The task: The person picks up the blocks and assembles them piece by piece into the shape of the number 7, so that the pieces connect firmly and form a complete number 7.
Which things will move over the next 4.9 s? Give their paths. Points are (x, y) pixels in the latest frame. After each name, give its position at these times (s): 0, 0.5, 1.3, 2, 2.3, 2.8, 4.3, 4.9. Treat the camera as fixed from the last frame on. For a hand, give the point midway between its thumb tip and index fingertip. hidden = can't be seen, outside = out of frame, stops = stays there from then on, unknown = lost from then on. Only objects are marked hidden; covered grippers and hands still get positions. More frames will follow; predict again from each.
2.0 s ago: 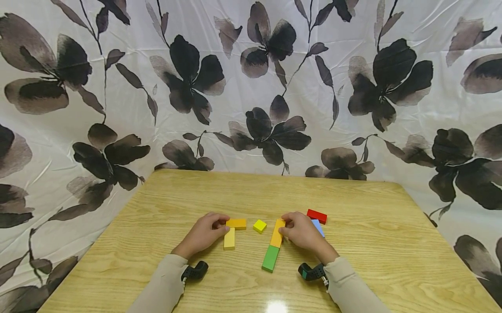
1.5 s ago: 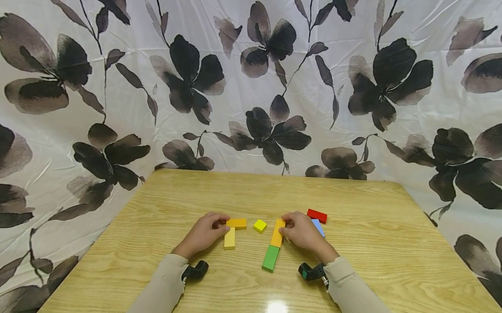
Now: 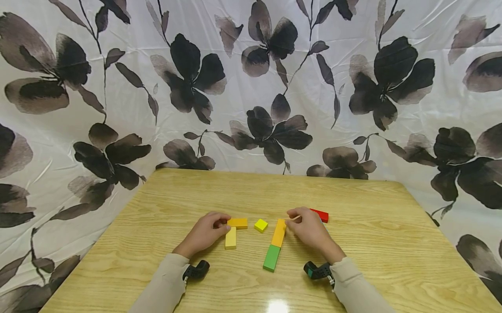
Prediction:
right hand: (278, 217) (300, 215) (312, 220) (309, 223) (308, 224) (309, 226) (313, 223) (314, 218)

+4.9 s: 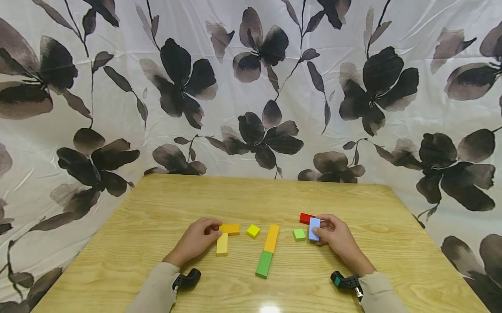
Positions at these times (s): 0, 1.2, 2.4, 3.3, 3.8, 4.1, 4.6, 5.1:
light blue rectangular block: (315, 229) (306, 220) (289, 219) (286, 215) (286, 214) (284, 213) (282, 214) (279, 213)
right hand: (305, 223) (299, 214) (283, 213) (280, 209) (281, 208) (278, 208) (276, 207) (273, 207)

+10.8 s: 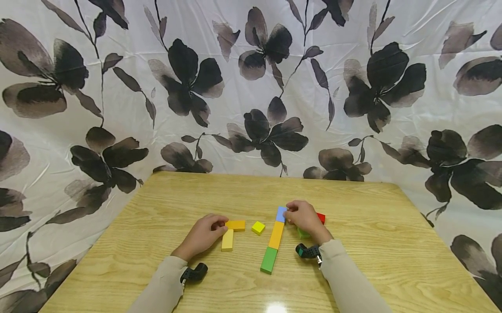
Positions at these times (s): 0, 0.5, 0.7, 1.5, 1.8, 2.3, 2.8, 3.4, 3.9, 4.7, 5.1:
red rectangular block: (322, 217) (322, 217) (322, 217) (322, 217) (322, 217) (312, 215) (312, 214) (311, 213) (311, 209) (316, 209) (315, 211)
right hand: (277, 209) (287, 201) (296, 199) (312, 204) (311, 206) (306, 211) (306, 212) (306, 212) (306, 207) stops

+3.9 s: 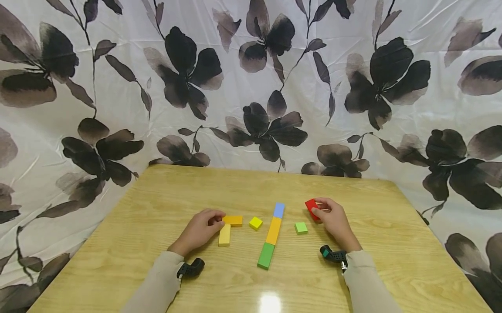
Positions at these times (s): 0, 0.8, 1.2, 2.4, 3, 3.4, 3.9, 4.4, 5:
red rectangular block: (314, 210) (316, 209) (315, 211) (314, 210) (310, 204) (305, 202) (300, 199) (296, 196) (293, 195)
right hand: (304, 203) (306, 201) (306, 202) (305, 200) (301, 195) (298, 193) (293, 192) (290, 188) (288, 188)

